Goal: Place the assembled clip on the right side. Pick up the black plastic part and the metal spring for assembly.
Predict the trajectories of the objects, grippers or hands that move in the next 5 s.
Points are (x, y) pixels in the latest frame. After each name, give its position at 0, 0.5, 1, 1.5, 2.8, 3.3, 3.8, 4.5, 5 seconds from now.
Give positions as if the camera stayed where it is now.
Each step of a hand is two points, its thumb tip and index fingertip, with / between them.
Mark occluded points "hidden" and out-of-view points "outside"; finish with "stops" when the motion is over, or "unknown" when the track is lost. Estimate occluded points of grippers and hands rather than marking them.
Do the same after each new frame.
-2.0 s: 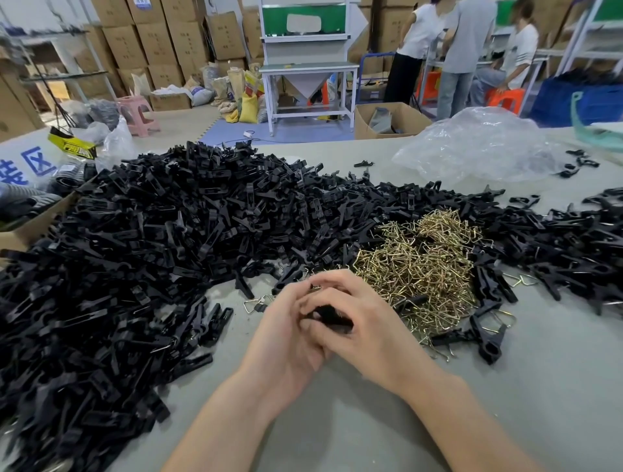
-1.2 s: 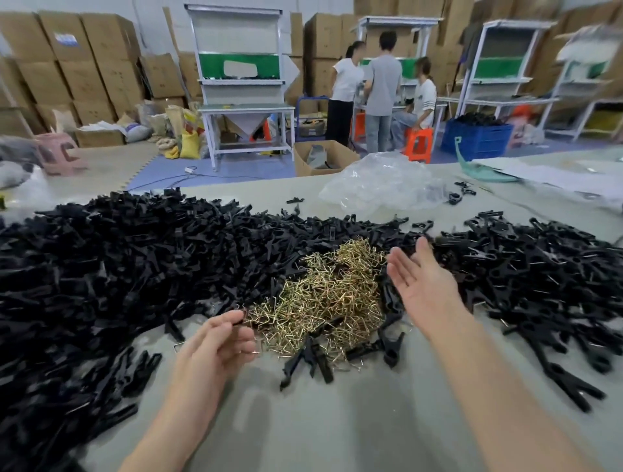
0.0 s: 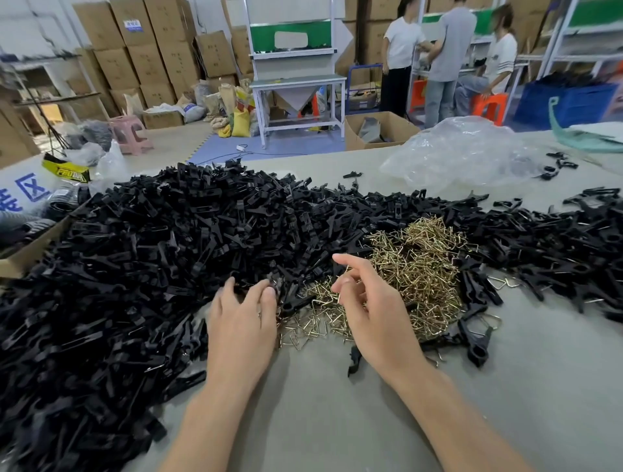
black plastic clip: hidden hidden (269, 300) (318, 290) (319, 285) (320, 286) (322, 276) (337, 263) (315, 289)
brass wire spring: hidden hidden hidden hidden hidden hidden hidden (294, 323) (292, 291)
left hand: (266, 290)/(266, 279) (271, 306)/(270, 282) (269, 305)/(267, 293) (325, 303)/(327, 287) (309, 299)/(308, 284) (311, 297)/(311, 285) (303, 302)/(319, 278) (310, 312)/(313, 312) (283, 289)/(291, 281)
right hand: (344, 282)/(332, 259) (347, 280)/(335, 257) (349, 280)/(335, 258) (316, 294)/(306, 281) (317, 302)/(308, 283) (316, 303)/(307, 288) (327, 291)/(323, 274) (336, 281)/(341, 262) (324, 297)/(321, 276)

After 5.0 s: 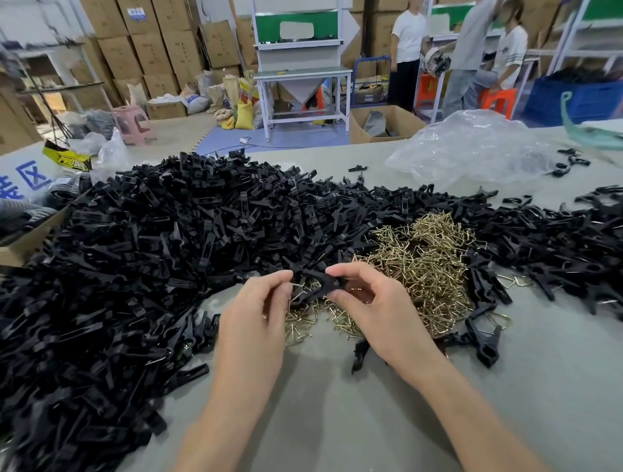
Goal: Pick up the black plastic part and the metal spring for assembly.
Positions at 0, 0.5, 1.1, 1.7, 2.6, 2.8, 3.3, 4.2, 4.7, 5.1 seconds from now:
black plastic clip: (319, 284) (321, 281) (312, 293) (309, 297) (308, 308) (305, 319) (310, 334) (308, 338) (312, 335) (308, 303)
left hand: (286, 284)/(295, 275) (272, 307)/(288, 290) (289, 283)/(275, 264) (286, 288)/(276, 274) (291, 290)/(311, 277) (296, 275)/(334, 290) (319, 307)/(330, 312) (322, 286)/(330, 303) (318, 287)/(328, 307) (284, 280)/(297, 273)
right hand: (329, 292)/(326, 271) (333, 290)/(329, 269) (319, 306)/(313, 282) (314, 308)/(309, 287) (300, 319)/(300, 299) (288, 322)/(283, 303) (284, 336)/(283, 324) (283, 347)/(292, 335) (287, 339)/(291, 330) (324, 300)/(318, 289)

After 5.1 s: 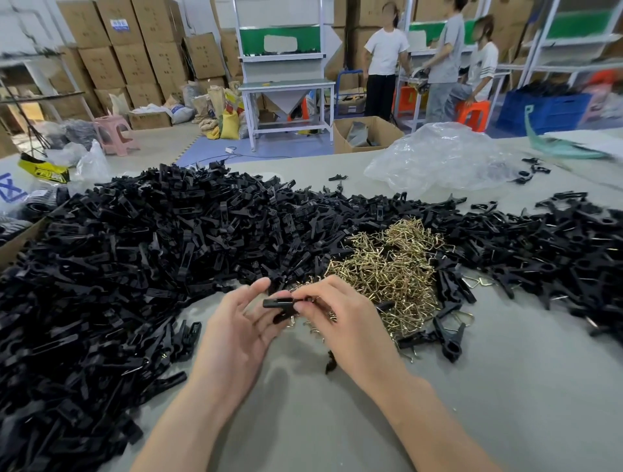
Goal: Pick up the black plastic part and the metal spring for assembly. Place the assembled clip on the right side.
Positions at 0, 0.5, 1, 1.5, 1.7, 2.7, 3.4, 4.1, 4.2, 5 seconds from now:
left hand: (259, 286)/(273, 279) (273, 312)/(285, 296) (255, 322)/(243, 313) (221, 308)/(211, 294) (199, 323)/(181, 317) (198, 279)/(208, 269) (187, 269)/(201, 259) (225, 313)/(219, 308) (226, 312)/(219, 306) (224, 281)/(234, 267)
right hand: (298, 303)/(292, 293) (516, 203)/(504, 208) (322, 283)/(311, 258) (319, 294)/(303, 276) (319, 293)/(302, 276) (322, 293)/(305, 276) (301, 297)/(285, 280) (312, 287)/(301, 271) (314, 285)/(306, 266) (308, 288)/(300, 268)

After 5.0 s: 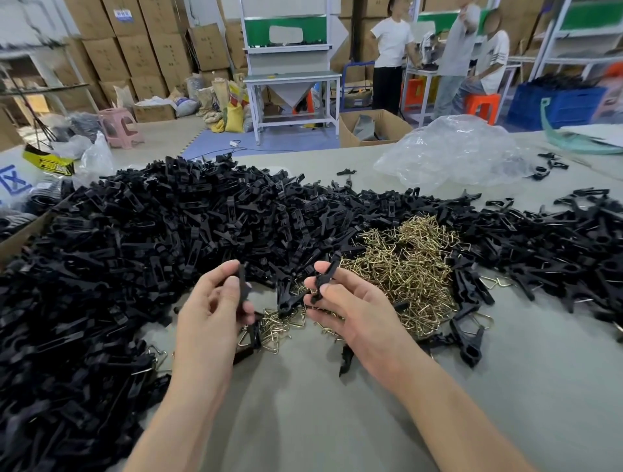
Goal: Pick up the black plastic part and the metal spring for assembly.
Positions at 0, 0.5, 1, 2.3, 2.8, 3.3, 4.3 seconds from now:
black plastic clip half: (325, 277) (309, 287) (311, 285) (359, 251) (351, 254) (325, 274) (298, 298)
black plastic clip half: (242, 287) (283, 295) (293, 284) hidden hidden hidden hidden
left hand: (232, 279)/(243, 265) (275, 295)/(283, 277) (294, 296)/(291, 269) (337, 330)/(328, 317) (336, 332)/(330, 321) (265, 280)/(279, 288) (269, 286)/(280, 293)
right hand: (321, 287)/(312, 266) (306, 299)/(296, 278) (304, 299)/(297, 276) (351, 265)/(351, 243) (347, 266)/(346, 245) (324, 285)/(320, 256) (299, 313)/(298, 274)

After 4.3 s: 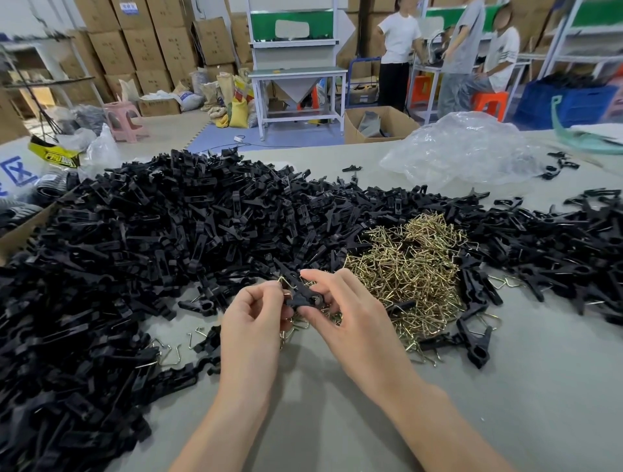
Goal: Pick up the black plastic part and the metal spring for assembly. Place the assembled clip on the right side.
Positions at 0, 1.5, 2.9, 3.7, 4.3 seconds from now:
black plastic clip half: (304, 295) (306, 309) (307, 335) (326, 296) hidden
left hand: (274, 282)/(285, 289) (283, 305)/(312, 310) (310, 290)/(334, 309) (288, 285)/(333, 308) (298, 301)/(309, 296)
right hand: (304, 310)/(305, 270) (294, 309)/(291, 289) (284, 347)/(281, 337) (315, 303)/(313, 282) (490, 226)/(475, 223)

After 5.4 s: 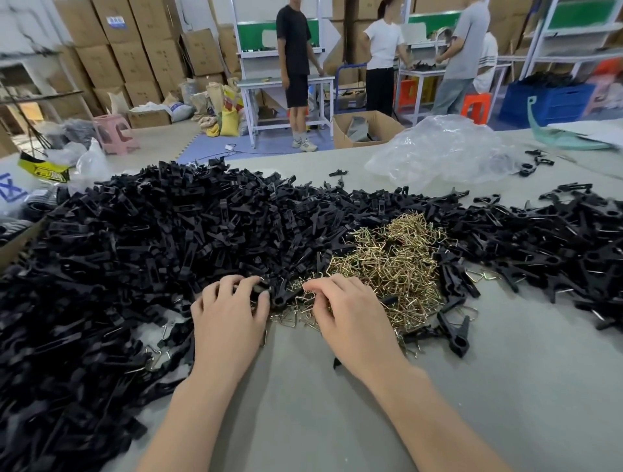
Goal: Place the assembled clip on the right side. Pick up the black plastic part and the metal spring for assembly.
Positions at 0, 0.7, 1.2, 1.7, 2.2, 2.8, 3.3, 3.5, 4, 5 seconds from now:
black plastic clip half: hidden hidden (249, 293) (281, 290) (316, 276) (320, 274) (311, 278) (309, 278) (312, 280) (357, 257)
black plastic clip half: hidden hidden hidden (259, 279) (276, 278) (280, 272) (293, 277) (295, 278) (304, 281) (357, 257)
left hand: (262, 294)/(254, 281) (251, 296)/(245, 300) (229, 268)/(238, 278) (253, 261)/(262, 270) (275, 278)/(278, 261) (283, 281)/(286, 264) (284, 282)/(293, 269) (287, 284)/(298, 268) (295, 289)/(306, 276) (332, 332)/(342, 313)
right hand: (318, 293)/(305, 283) (322, 290)/(307, 279) (320, 286)/(306, 271) (291, 292)/(283, 274) (322, 258)/(323, 274) (319, 275)/(313, 253) (306, 288)/(299, 262) (304, 290)/(295, 270) (306, 293)/(295, 273) (349, 257)/(350, 250)

